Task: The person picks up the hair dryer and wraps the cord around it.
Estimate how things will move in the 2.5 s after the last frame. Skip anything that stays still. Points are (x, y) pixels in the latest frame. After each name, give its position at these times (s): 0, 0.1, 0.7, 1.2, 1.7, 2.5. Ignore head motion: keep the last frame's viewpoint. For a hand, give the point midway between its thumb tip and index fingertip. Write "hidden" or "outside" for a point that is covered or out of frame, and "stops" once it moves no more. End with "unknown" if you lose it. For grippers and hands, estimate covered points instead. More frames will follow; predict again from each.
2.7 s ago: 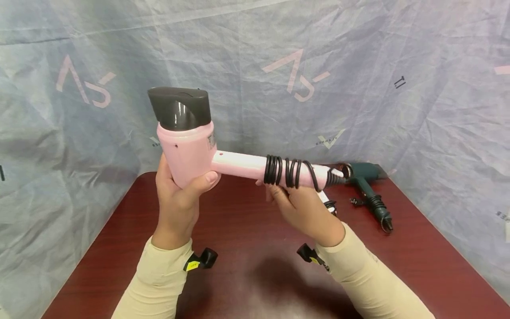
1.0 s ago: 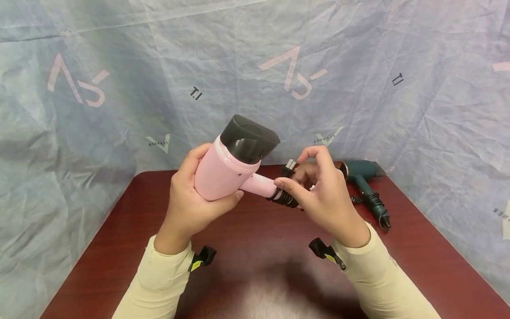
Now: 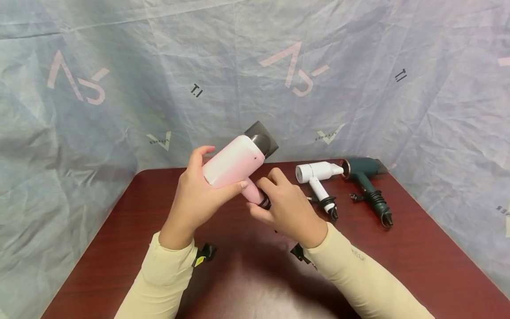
pink hair dryer with black cord: (243, 173) (245, 174) (272, 184) (270, 188) (272, 190) hidden
left hand: (229, 165) (228, 164) (234, 171) (237, 175) (241, 178) unknown
right hand: (257, 200) (257, 200) (276, 201) stops

